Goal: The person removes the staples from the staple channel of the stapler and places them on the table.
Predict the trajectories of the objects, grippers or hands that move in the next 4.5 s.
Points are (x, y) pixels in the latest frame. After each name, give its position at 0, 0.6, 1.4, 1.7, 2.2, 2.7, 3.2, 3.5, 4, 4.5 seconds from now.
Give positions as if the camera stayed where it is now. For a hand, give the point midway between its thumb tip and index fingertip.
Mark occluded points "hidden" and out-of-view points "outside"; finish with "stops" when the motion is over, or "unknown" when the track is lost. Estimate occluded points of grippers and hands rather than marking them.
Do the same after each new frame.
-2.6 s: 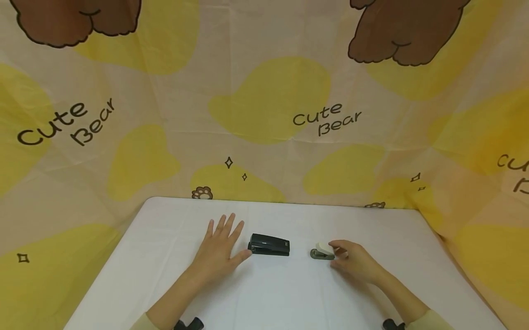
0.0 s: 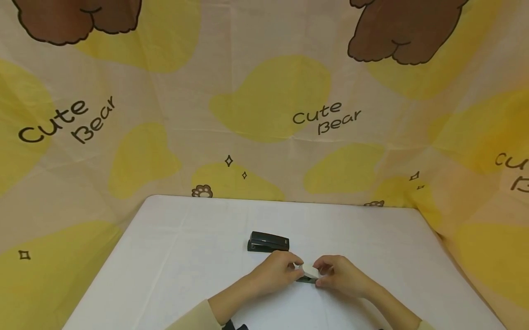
small white stapler: (308, 274) (306, 277) (300, 283) (298, 285) (295, 288) (292, 288) stops
left hand: (301, 270) (299, 275) (291, 284) (289, 285) (285, 288) stops
right hand: (311, 279) (309, 282) (303, 288) (301, 290) (298, 293) (295, 291) (291, 287) stops

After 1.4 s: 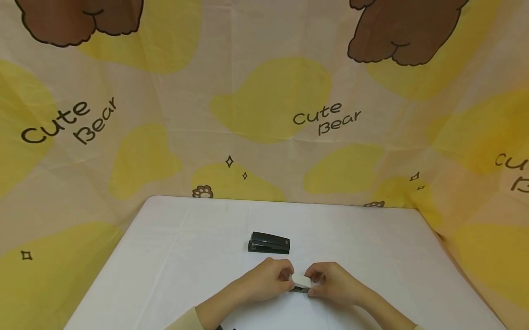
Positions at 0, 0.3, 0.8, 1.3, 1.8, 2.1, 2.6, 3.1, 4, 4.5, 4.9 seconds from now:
left hand: (292, 284) (289, 286) (285, 289) (283, 289) stops
right hand: (303, 289) (302, 290) (298, 293) (296, 291) (291, 287) (288, 286) (287, 287) (288, 287) (297, 285) (302, 285) (308, 288)

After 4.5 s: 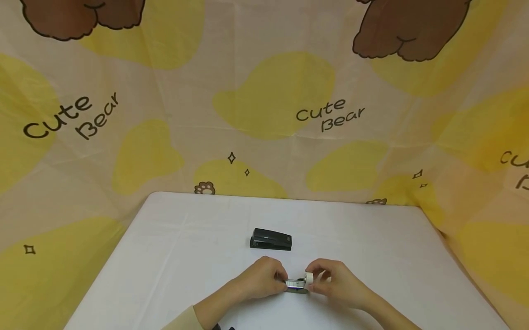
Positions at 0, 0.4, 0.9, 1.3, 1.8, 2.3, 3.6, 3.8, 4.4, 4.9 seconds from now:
right hand: (304, 282) (310, 285) (312, 287) (315, 287) (315, 287) (315, 286) (317, 285) (311, 290) (297, 302) (294, 299)

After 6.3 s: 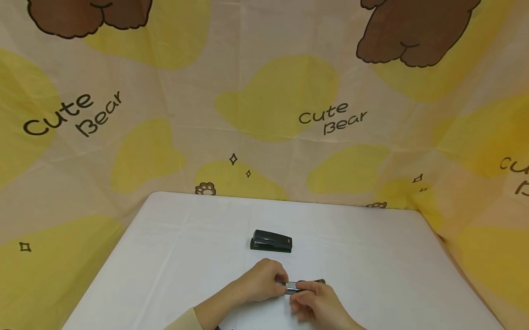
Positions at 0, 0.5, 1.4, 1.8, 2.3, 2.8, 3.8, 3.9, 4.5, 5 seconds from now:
strip of silver staples: (292, 285) (291, 285) (290, 285) (290, 284) (290, 285) (291, 285) (311, 277) (314, 275) (336, 266) (354, 263)
right hand: (293, 294) (291, 290) (289, 289) (288, 289) (289, 288) (290, 288) (312, 280) (316, 278) (338, 268) (355, 264)

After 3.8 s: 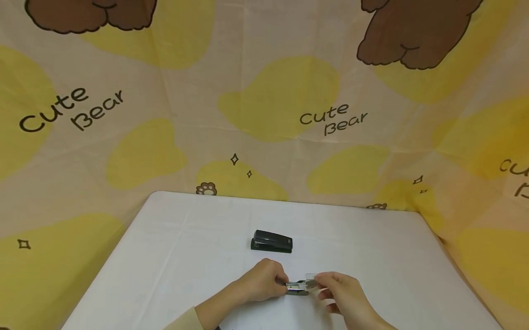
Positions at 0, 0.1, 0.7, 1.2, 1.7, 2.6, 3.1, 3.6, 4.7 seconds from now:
strip of silver staples: (311, 276) (314, 274) (336, 266) (354, 262) (369, 265) stops
right hand: (312, 280) (316, 277) (338, 268) (355, 265) (370, 268) (370, 272) (376, 267) (368, 261) (325, 282)

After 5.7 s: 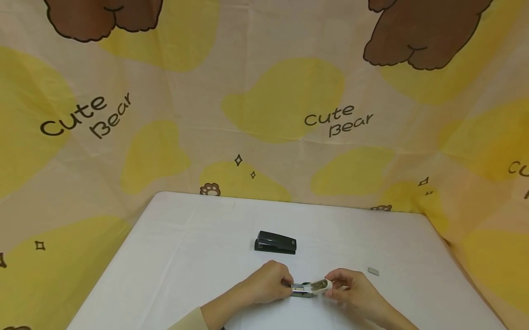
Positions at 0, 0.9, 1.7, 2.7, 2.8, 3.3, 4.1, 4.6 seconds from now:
small white stapler: (311, 289) (328, 289) (348, 288) (362, 287) (363, 287) (372, 288) stops
left hand: (290, 293) (307, 292) (325, 291) (338, 290) (340, 290) (349, 288) (349, 284) (342, 272)
right hand: (322, 289) (340, 290) (359, 288) (375, 289) (377, 288) (385, 289) (395, 287) (398, 264)

